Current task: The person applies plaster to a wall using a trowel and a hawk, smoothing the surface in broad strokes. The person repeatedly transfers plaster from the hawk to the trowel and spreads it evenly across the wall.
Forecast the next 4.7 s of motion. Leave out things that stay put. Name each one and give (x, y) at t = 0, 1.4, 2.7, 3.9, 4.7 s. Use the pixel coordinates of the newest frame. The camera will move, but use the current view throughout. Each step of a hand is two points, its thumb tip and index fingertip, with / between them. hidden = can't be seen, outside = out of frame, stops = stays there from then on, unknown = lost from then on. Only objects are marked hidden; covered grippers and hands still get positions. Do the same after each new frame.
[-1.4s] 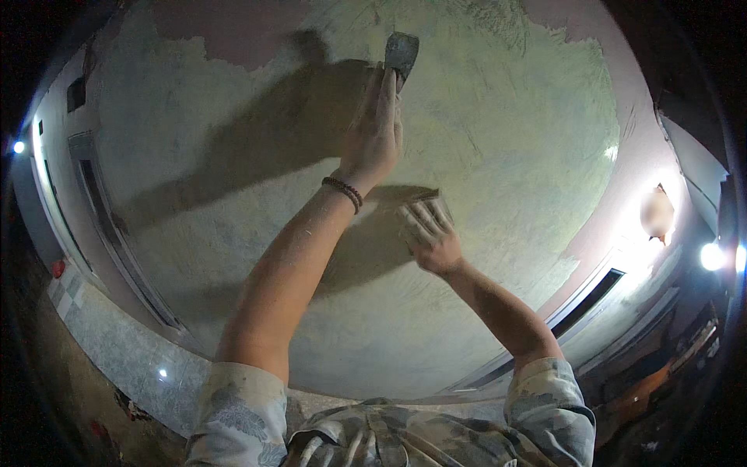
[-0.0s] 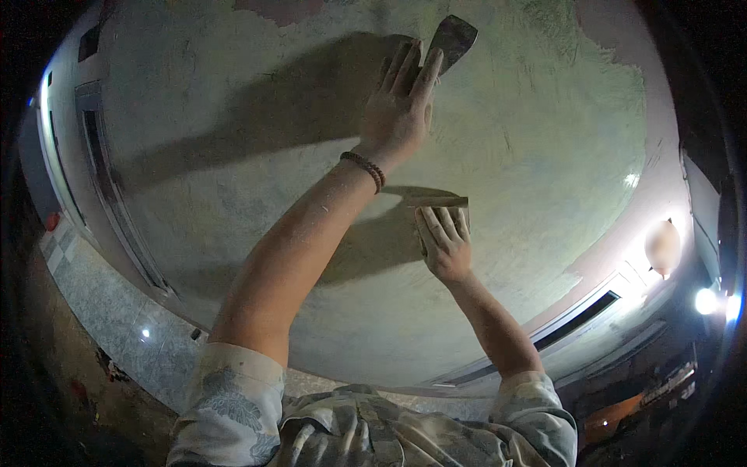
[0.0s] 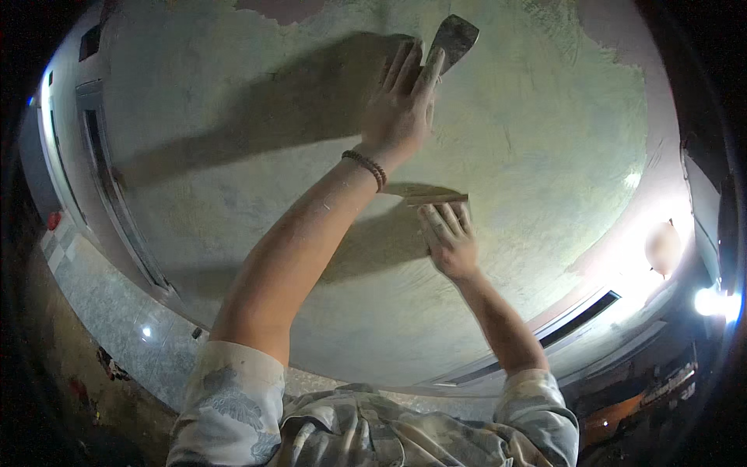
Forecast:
metal putty knife: (448, 51) (383, 42) (397, 157) (400, 87) (396, 20)
sheet of sandpaper: (442, 212) (412, 179) (612, 105) (609, 94) (605, 77)
left hand: (429, 91)/(437, 49) (372, 87)/(373, 47) (370, 209)/(390, 165) (387, 119)/(395, 82) (390, 51)/(388, 21)
right hand: (450, 205)/(449, 173) (409, 194)/(400, 165) (593, 92)/(601, 79) (584, 93)/(592, 81) (575, 78)/(584, 63)

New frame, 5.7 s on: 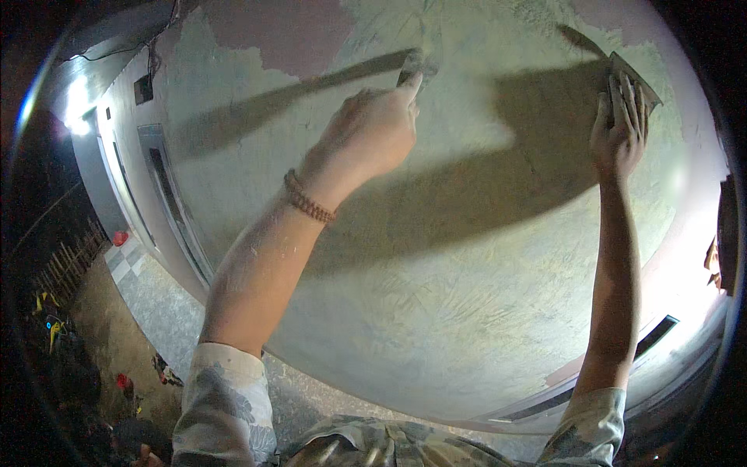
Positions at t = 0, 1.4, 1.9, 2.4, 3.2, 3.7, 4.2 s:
metal putty knife: (413, 74) (422, 79) (421, 70) (397, 45) (400, 77) (423, 56) (441, 66)
sheet of sandpaper: (633, 84) (634, 95) (635, 101) (634, 103) (636, 96) (639, 104) (639, 106)
left hand: (406, 116)/(409, 87) (417, 107)/(412, 83) (426, 91)/(420, 69) (385, 80)/(379, 46) (391, 111)/(396, 79) (419, 88)/(421, 58) (432, 107)/(438, 74)
right hand: (604, 94)/(611, 74) (607, 105)/(612, 85) (609, 109)/(615, 88) (606, 116)/(613, 91) (612, 110)/(617, 88) (615, 115)/(619, 94) (611, 118)/(617, 98)

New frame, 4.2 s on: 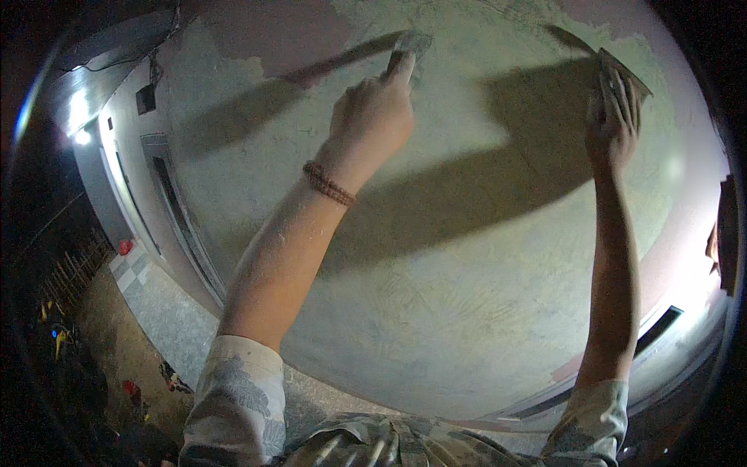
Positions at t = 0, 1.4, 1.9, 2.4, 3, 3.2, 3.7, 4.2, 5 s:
metal putty knife: (407, 55) (448, 24) (428, 34) (436, 29) (425, 26) (424, 29) (403, 19) (401, 22) (488, 62)
sheet of sandpaper: (623, 78) (504, 176) (522, 101) (612, 42) (602, 114) (578, 156) (657, 187) (677, 235) (602, 274)
left hand: (401, 96)/(406, 64) (436, 66)/(434, 18) (413, 70)/(411, 32) (420, 70)/(420, 28) (411, 74)/(415, 28) (405, 72)/(412, 31) (388, 59)/(394, 24) (389, 60)/(393, 22) (466, 95)/(471, 52)
right hand: (595, 94)/(599, 73) (500, 203)/(496, 155) (506, 143)/(496, 97) (575, 77)/(578, 41) (566, 152)/(574, 111) (566, 201)/(570, 161) (621, 216)/(633, 193) (643, 238)/(655, 225) (585, 277)/(596, 261)

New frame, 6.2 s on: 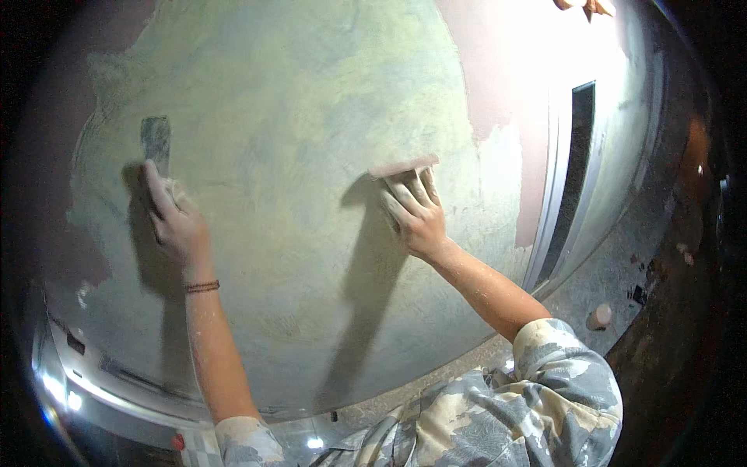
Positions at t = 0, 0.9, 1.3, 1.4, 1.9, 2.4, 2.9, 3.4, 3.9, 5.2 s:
metal putty knife: (156, 151) (163, 149) (168, 150) (169, 148) (170, 146) (160, 202) (364, 396) (364, 354) (355, 398) (317, 381)
sheet of sandpaper: (405, 177) (344, 119) (355, 102) (410, 6) outside (308, 170) (506, 335) (319, 82) (385, 315) (482, 328)
left hand: (175, 187)/(149, 164) (175, 184)/(152, 161) (176, 186)/(153, 162) (177, 186)/(155, 163) (180, 180)/(154, 159) (190, 222)/(154, 218) (372, 395)/(366, 394) (379, 362)/(375, 360) (364, 400)/(361, 402) (324, 383)/(315, 378)
right hand: (391, 189)/(384, 165) (348, 156)/(334, 130) (357, 133)/(340, 112) (378, 62)/(374, 33) (293, 7)/outside (325, 206)/(293, 188) (497, 340)/(499, 334) (313, 129)/(292, 102) (399, 331)/(385, 322) (476, 337)/(475, 326)

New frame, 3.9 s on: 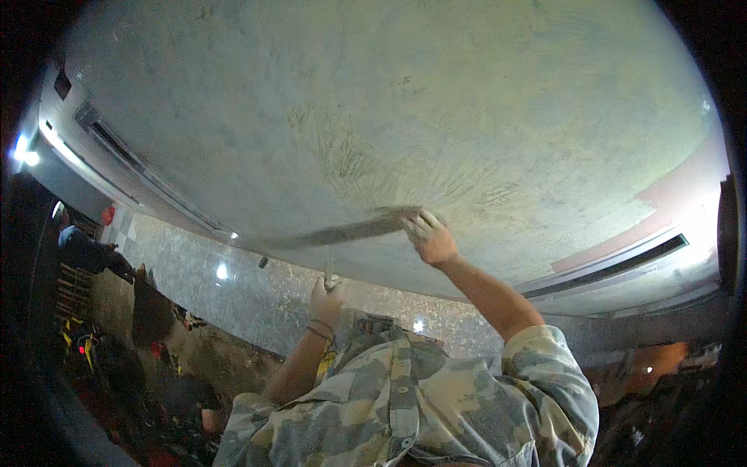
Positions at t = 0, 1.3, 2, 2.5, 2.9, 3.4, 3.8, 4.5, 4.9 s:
metal putty knife: (329, 274) (316, 238) (423, 48) (437, 60) (469, 57) (451, 52) (447, 45) (468, 70) (484, 83)
sheet of sandpaper: (418, 219) (475, 296) (525, 120) (549, 249) (557, 266) (557, 260) (573, 254) (589, 255) (601, 210)
left hand: (338, 283)/(330, 281) (324, 246)/(315, 234) (448, 63)/(440, 45) (456, 69)/(442, 23) (491, 79)/(471, 15) (475, 68)/(452, 21) (472, 67)/(442, 27) (488, 91)/(463, 47) (500, 113)/(479, 70)
right hand: (418, 243)/(412, 225) (467, 299)/(470, 289) (482, 138)/(507, 111) (538, 228)/(550, 233) (550, 239)/(560, 246) (551, 240)/(562, 247) (563, 236)/(569, 236) (575, 233)/(587, 237) (577, 202)/(593, 195)

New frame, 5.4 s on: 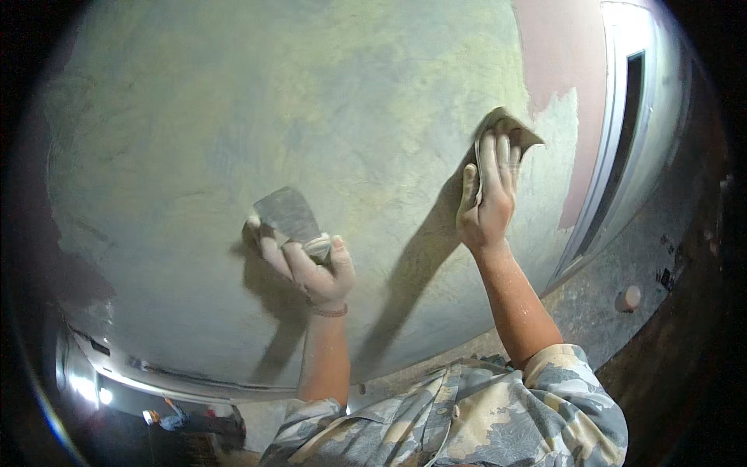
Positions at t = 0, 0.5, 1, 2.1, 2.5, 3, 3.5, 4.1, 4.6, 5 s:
metal putty knife: (299, 226) (349, 216) (461, 199) (452, 196) (454, 195) (457, 194) (458, 194) (488, 243) (499, 234) (507, 236)
sheet of sandpaper: (507, 137) (498, 140) (514, 188) (546, 236) (536, 222) (544, 219) (503, 212) (513, 239) stops
left hand: (331, 240)/(285, 221) (371, 238)/(337, 225) (451, 216)/(439, 212) (437, 211)/(433, 207) (438, 211)/(434, 207) (444, 211)/(438, 208) (446, 211)/(440, 208) (494, 244)/(495, 247) (504, 239)/(504, 241) (507, 240)/(508, 249)
right hand: (457, 185)/(468, 161) (460, 190)/(471, 167) (491, 200)/(512, 176) (519, 220)/(535, 218) (497, 221)/(518, 213) (512, 218)/(533, 210) (472, 228)/(493, 207) (492, 246)/(505, 230) stops

